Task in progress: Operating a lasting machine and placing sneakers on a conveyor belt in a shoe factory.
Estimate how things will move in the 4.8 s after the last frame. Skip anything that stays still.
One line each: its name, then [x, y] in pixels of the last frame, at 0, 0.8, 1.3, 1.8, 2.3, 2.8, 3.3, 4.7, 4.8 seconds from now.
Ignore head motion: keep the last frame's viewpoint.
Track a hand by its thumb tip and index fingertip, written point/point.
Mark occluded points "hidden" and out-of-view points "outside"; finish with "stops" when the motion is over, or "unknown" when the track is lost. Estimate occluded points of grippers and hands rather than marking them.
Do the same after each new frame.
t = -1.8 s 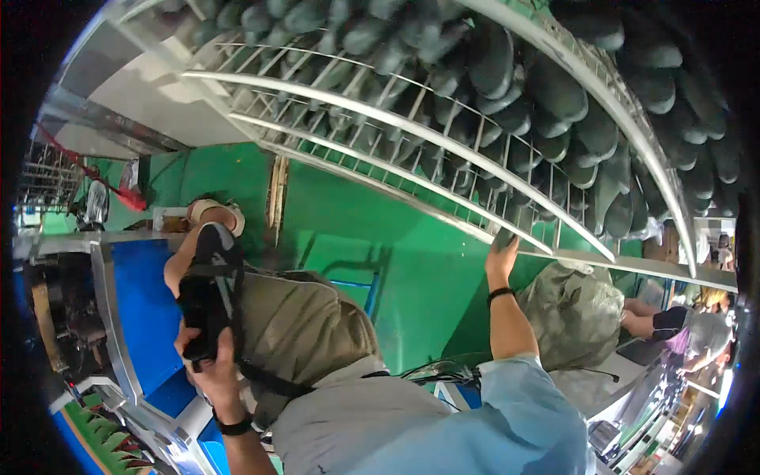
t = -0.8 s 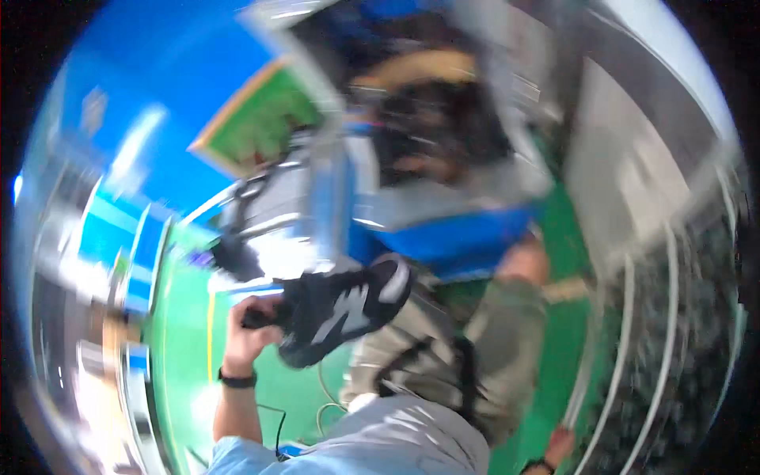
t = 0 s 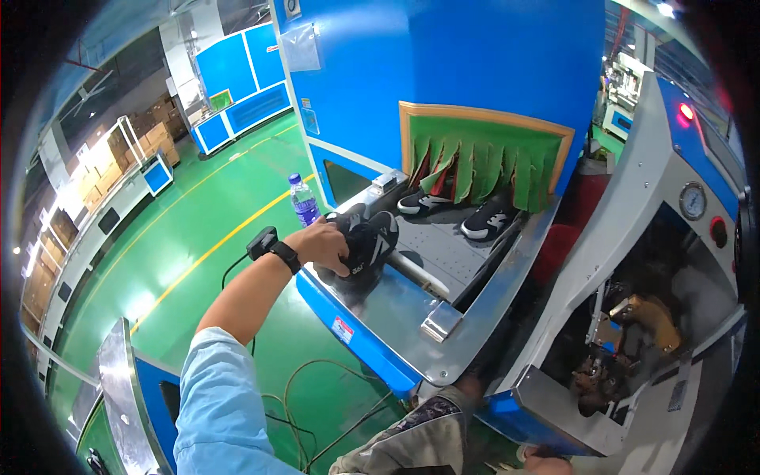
black sneaker with white markings: [370, 247] [147, 422] hidden hidden hidden hidden hidden hidden hidden
black sneaker with white markings: [344, 226] [117, 427] hidden hidden hidden hidden hidden hidden hidden
black sneaker with white markings: [489, 218] [489, 218] [489, 218] [447, 184] [481, 286] outside outside [658, 366] [661, 381]
left hand: [345, 272]/[340, 258] [150, 446]/[142, 438] [159, 321]/[153, 312] [430, 203]/[447, 195] [468, 275]/[465, 273] [440, 420]/[447, 410] outside outside outside
right hand: outside [552, 454]/[553, 446] [546, 471]/[549, 467] [529, 467]/[535, 466] [524, 461]/[525, 463] outside/[546, 466] outside [655, 350]/[693, 303] [661, 363]/[705, 315]

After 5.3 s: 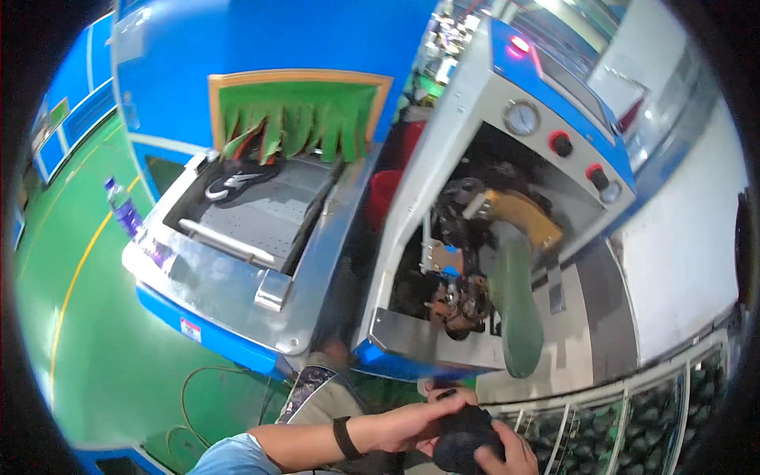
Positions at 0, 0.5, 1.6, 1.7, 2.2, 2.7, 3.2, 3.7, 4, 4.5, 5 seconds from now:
black sneaker with white markings: [465, 439] [403, 425] [432, 460] [435, 458] [394, 461] [194, 262] [183, 260] stops
black sneaker with white markings: [241, 179] [241, 179] [241, 179] [241, 179] [241, 179] [241, 179] [230, 184] [294, 188] [432, 405] [458, 428] [525, 302]
green shoe last: [517, 303] [512, 329] outside hidden hidden hidden hidden hidden hidden hidden hidden
green shoe last: hidden hidden hidden hidden hidden hidden hidden [290, 186] [423, 391] [462, 391] [477, 347]
left hand: [459, 396]/[470, 423] [374, 408]/[380, 397] [415, 463]/[418, 448] [414, 466]/[416, 452] [362, 453]/[370, 425] [175, 277]/[164, 271] [241, 180]/[230, 163] [283, 208]/[274, 180] [411, 434]/[413, 363] outside [457, 347]/[451, 354]
right hand: [466, 470]/[486, 441] [519, 381]/[547, 345] outside outside outside [467, 444]/[471, 436] [457, 406]/[455, 405] [444, 411]/[449, 402] [425, 448]/[461, 415] [477, 425]/[471, 399] [519, 288]/[533, 243]

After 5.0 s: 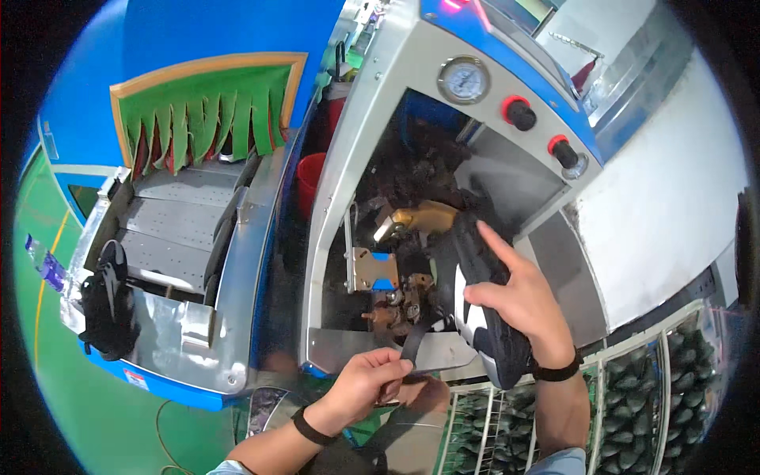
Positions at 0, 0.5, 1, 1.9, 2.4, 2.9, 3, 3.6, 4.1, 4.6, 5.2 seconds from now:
black sneaker with white markings: [109, 303] [109, 303] [109, 303] [109, 303] [109, 303] [109, 303] [109, 303] [94, 290] hidden hidden hidden
black sneaker with white markings: [481, 303] [473, 290] [486, 300] [387, 438] [371, 421] [382, 417] [374, 440] [117, 303] hidden hidden hidden
green shoe last: [430, 368] [439, 313] [447, 255] [464, 327] [451, 430] [475, 415] hidden hidden hidden hidden hidden
left hand: [407, 363]/[402, 372] [400, 345]/[398, 361] [429, 400]/[431, 411] [333, 438]/[330, 424] [311, 411]/[301, 401] [343, 462]/[331, 450] outside/[304, 460] [120, 338]/[108, 328] unknown
right hand: [474, 295]/[486, 235] [461, 268]/[478, 212] [484, 302]/[516, 243] [485, 397]/[491, 342] [446, 446]/[439, 444] [481, 425]/[476, 418] [477, 425]/[473, 422] [468, 414]/[466, 405] [429, 380]/[427, 378] [419, 383]/[419, 375] [407, 408]/[408, 407]

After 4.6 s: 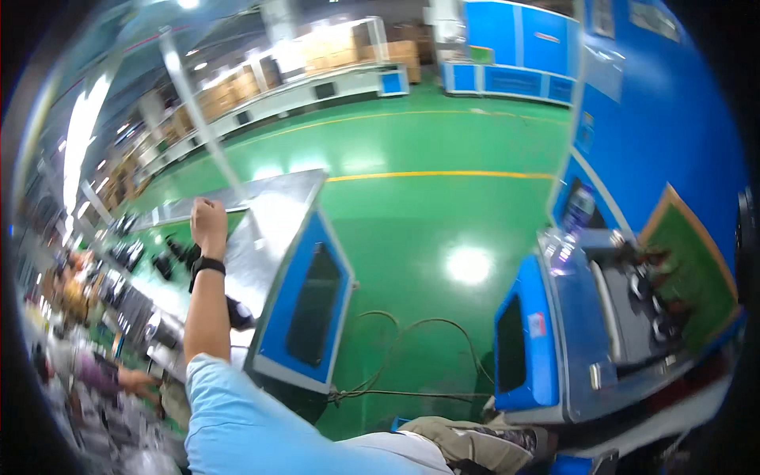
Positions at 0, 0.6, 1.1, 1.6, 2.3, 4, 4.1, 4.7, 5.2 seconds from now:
black sneaker with white markings: [666, 325] [661, 327] [649, 357] outside hidden outside outside outside outside
left hand: [212, 202]/[208, 204] [657, 319]/[654, 308] [618, 354]/[622, 337] outside outside outside outside [556, 463]/[552, 452] outside/[538, 474]

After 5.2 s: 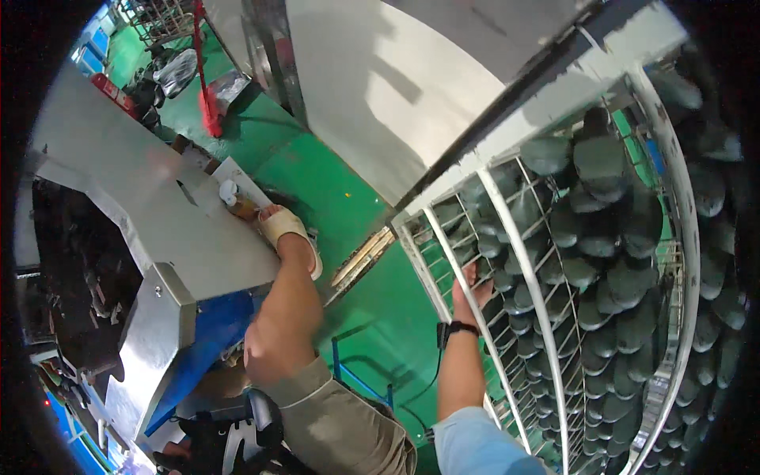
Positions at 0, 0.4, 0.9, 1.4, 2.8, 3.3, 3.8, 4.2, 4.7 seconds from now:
black sneaker with white markings: [232, 442] outside [123, 473] hidden [120, 474] stops
black sneaker with white markings: [77, 380] [77, 380] [77, 380] hidden [112, 394] [35, 290] [145, 447] [166, 460] hidden
green shoe last: hidden hidden hidden hidden hidden hidden [138, 384] [137, 420] hidden
right hand: [495, 274]/[482, 262] [435, 303]/[426, 304] [306, 374]/[314, 357] [271, 374]/[271, 369] unknown

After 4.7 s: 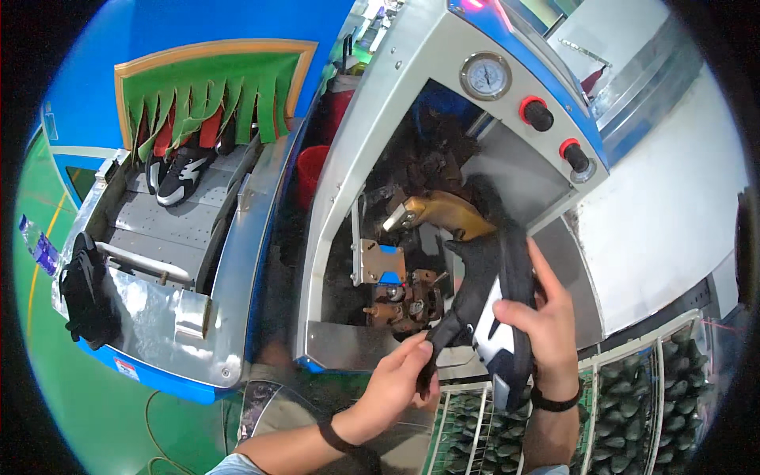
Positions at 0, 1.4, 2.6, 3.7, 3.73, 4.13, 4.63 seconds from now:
black sneaker with white markings: [496, 309] [436, 473] [382, 442] [317, 414] [313, 413] [248, 367] [219, 383]
green shoe last: hidden [460, 289] [460, 289] [443, 398] [437, 409] outside [446, 469]
left hand: [426, 349]/[437, 343] [412, 418]/[434, 421] [347, 445]/[346, 436] [325, 416]/[326, 409] [325, 414]/[325, 407] [291, 377]/[287, 359] [288, 373]/[292, 369]
right hand: [501, 309]/[523, 244] [433, 465]/[439, 433] [521, 361]/[558, 331] [473, 443]/[468, 407] [463, 451]/[456, 425] outside/[430, 472] outside/[458, 472]

